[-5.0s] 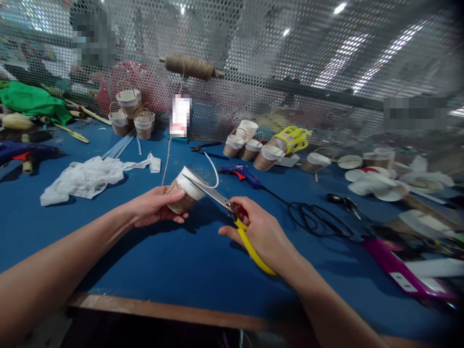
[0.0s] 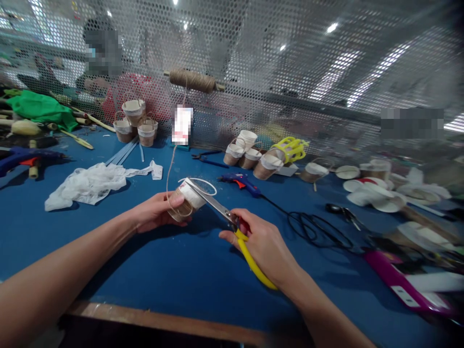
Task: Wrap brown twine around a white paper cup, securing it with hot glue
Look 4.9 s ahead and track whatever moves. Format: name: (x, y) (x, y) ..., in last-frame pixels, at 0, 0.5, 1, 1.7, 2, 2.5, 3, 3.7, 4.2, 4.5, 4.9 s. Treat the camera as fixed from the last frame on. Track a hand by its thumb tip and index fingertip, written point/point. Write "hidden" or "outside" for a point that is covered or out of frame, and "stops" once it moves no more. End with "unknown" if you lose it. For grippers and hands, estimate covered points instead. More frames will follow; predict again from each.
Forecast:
twine-wrapped white paper cup: (186, 201) (187, 204) (185, 203) (185, 201) (185, 201) (187, 199) (180, 199) (183, 200) (182, 195) (182, 196) (189, 215)
scissors with red and yellow handles: (235, 224) (234, 224) (234, 226) (233, 226) (233, 227) (236, 222) (245, 207) (248, 220) stops
thin white paper rim strip: (207, 184) (205, 172) (206, 183) (201, 191) (202, 192) (213, 202) (213, 227) (213, 227) (201, 227) hidden hidden
brown twine strand: (171, 167) (176, 167) (175, 167) (174, 167) (173, 167) (173, 166) (161, 159) (160, 160) (160, 164) (157, 164) (157, 167)
left hand: (186, 198)/(192, 204) (191, 203)/(194, 211) (191, 203)/(192, 207) (189, 204)/(192, 205) (188, 204)/(191, 204) (185, 205)/(193, 202) (159, 201)/(190, 200) (164, 173)/(190, 205) (167, 172)/(190, 209) (167, 171)/(191, 209) (177, 184)/(200, 216)
right hand: (217, 231)/(228, 223) (217, 234)/(229, 221) (216, 233)/(227, 225) (217, 233)/(226, 226) (217, 234)/(226, 227) (222, 231)/(229, 220) (236, 217)/(241, 206) (245, 224)/(245, 212) (219, 233)/(221, 238) unknown

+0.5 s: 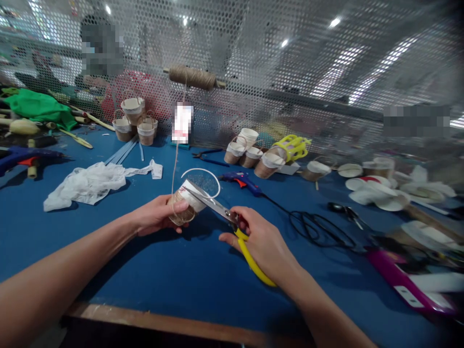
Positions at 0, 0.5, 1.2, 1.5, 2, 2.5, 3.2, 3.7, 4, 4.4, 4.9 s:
twine-wrapped white paper cup: (187, 203) (185, 202) (186, 200) (185, 200) (187, 198) (180, 198) (183, 199) (182, 194) (183, 195) (189, 215) (193, 217)
scissors with red and yellow handles: (235, 223) (235, 225) (234, 226) (234, 227) (237, 221) (246, 206) (249, 219) stops
thin white paper rim strip: (206, 171) (207, 182) (202, 190) (202, 191) (213, 202) (214, 227) (214, 227) (202, 226) hidden hidden hidden
brown twine strand: (175, 166) (174, 166) (174, 166) (173, 166) (173, 165) (160, 158) (159, 159) (159, 162) (156, 163) (157, 166) (170, 168)
left hand: (191, 203)/(194, 210) (191, 203)/(192, 206) (189, 203)/(192, 204) (188, 204)/(191, 203) (185, 204)/(193, 202) (159, 201)/(191, 200) (163, 173)/(191, 204) (167, 171)/(190, 209) (167, 170)/(191, 208) (177, 183)/(200, 215) (193, 204)/(191, 206)
right hand: (218, 233)/(230, 220) (217, 232)/(228, 224) (217, 233)/(227, 226) (218, 234)/(227, 227) (223, 230)/(230, 219) (237, 216)/(242, 205) (246, 223)/(246, 211) (220, 233)/(221, 238) unknown

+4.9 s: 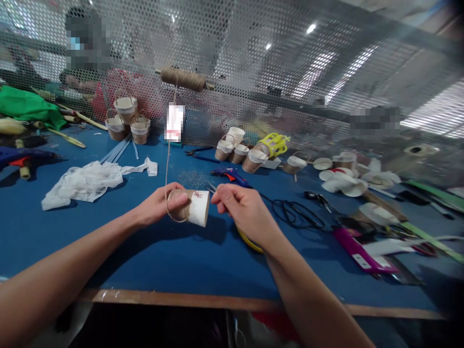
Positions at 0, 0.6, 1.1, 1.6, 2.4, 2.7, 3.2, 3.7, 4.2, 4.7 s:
twine-wrapped white paper cup: (190, 207) (191, 204) (190, 204) (187, 195) (212, 192) (208, 202) (197, 209) (194, 208) (197, 209) (196, 203)
brown twine strand: (167, 164) (171, 163) (170, 164) (163, 166) (182, 159) (188, 160) (187, 166) (186, 166) (185, 169) (194, 164)
left hand: (190, 195)/(187, 199) (192, 200)/(185, 196) (192, 198)/(185, 197) (183, 181)/(192, 195) (178, 185)/(174, 172) (187, 205)/(197, 176) (198, 229)/(196, 189) (200, 228)/(193, 190) (198, 228)/(194, 189) (196, 206)/(199, 195)
right hand: (216, 186)/(218, 207) (211, 195)/(211, 208) (210, 199)/(210, 210) (197, 213)/(202, 204) (231, 187)/(223, 180) (222, 193)/(216, 181) (214, 194)/(212, 202) (210, 197)/(211, 206) (214, 193)/(214, 205) (218, 190)/(212, 198)

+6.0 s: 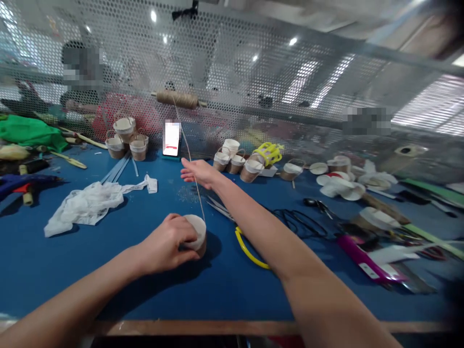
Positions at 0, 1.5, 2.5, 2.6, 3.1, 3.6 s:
twine-wrapped white paper cup: (193, 237) (184, 240) (194, 246) (193, 237) (193, 231) (210, 269)
brown twine strand: (194, 179) (169, 177) (176, 196) (177, 196) (178, 197) (187, 207)
left hand: (201, 254)/(188, 252) (177, 245)/(179, 233) (190, 253)/(192, 242) (190, 246)/(193, 236) (193, 241)/(195, 233) (206, 273)/(206, 265)
right hand: (182, 158)/(183, 168) (199, 217)/(190, 216) (200, 236)/(204, 239) (205, 231)/(211, 240) (209, 224)/(211, 234) (208, 213)/(202, 208)

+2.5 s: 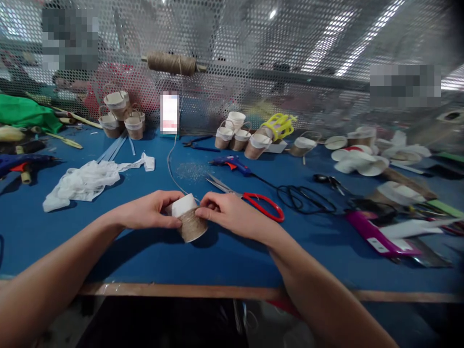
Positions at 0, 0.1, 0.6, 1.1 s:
twine-wrapped white paper cup: (189, 218) (189, 210) (190, 205) (204, 239)
brown twine strand: (170, 170) (171, 169) (173, 172) (182, 181)
left hand: (184, 225)/(188, 215) (185, 218)/(189, 210) (189, 215)/(192, 207) (199, 243)/(201, 236)
right hand: (196, 209)/(201, 213) (201, 204)/(208, 213) (205, 197)/(208, 208) (206, 188)/(200, 184)

